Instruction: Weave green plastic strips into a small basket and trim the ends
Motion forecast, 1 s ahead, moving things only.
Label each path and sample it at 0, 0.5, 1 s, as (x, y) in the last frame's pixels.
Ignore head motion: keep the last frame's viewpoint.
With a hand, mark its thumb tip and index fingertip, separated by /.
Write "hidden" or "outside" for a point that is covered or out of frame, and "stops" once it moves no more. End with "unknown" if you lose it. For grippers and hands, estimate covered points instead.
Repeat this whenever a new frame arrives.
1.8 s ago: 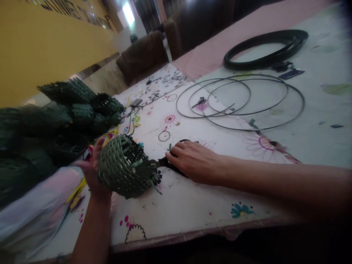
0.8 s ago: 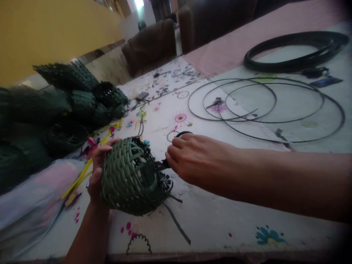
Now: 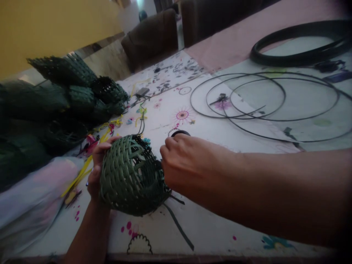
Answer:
right hand: (176, 181)/(177, 186) (194, 160)/(183, 158) (198, 160)/(182, 155)

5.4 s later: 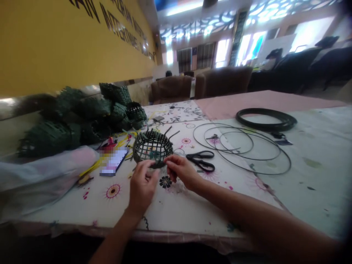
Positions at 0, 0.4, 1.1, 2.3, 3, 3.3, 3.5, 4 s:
small green woven basket: (152, 149) (148, 149) (148, 146) (151, 149) (158, 148) (163, 149) (164, 149) (167, 151)
black-handled scissors: (197, 159) (197, 159) (195, 158) (199, 152) (176, 163) stops
left hand: (155, 169)/(154, 162) (146, 158)/(141, 156) (151, 151)/(151, 156) (148, 156)/(150, 154) (153, 159)/(155, 161) (156, 162)/(159, 163) stops
right hand: (167, 161)/(166, 162) (203, 160)/(204, 151) (203, 160)/(194, 152) (201, 156)/(198, 154) (178, 179)/(173, 163) (179, 183)/(171, 161) (179, 187)/(171, 163) (176, 177)/(172, 168)

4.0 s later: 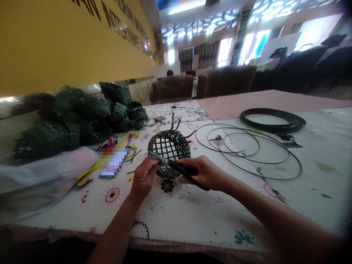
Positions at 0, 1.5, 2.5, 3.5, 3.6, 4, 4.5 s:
small green woven basket: (169, 153) (179, 150) (175, 155) stops
black-handled scissors: (179, 169) (217, 150) stops
left hand: (158, 166)/(162, 167) (156, 161)/(158, 158) (162, 167)/(156, 168) (163, 167)/(157, 166) (164, 168)/(158, 165) stops
right hand: (179, 183)/(175, 171) (190, 150)/(194, 131) (183, 162)/(187, 137) (182, 164)/(184, 140) stops

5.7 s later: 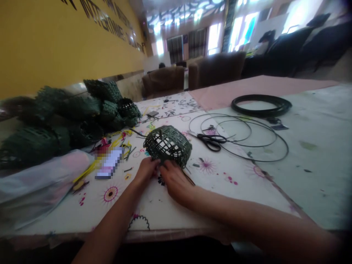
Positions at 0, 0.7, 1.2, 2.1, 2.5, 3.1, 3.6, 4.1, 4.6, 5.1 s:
small green woven basket: (168, 147) (168, 143) (169, 146) (171, 147) (169, 145) (170, 145) (170, 144) (173, 142) stops
right hand: (169, 178)/(161, 172) (160, 163)/(160, 162) (161, 164)/(160, 162) (161, 163)/(159, 160) (162, 161)/(160, 162) (161, 163)/(157, 160) (161, 165)/(158, 163) (161, 164)/(160, 161) (162, 161)/(161, 160) (163, 160)/(161, 159)

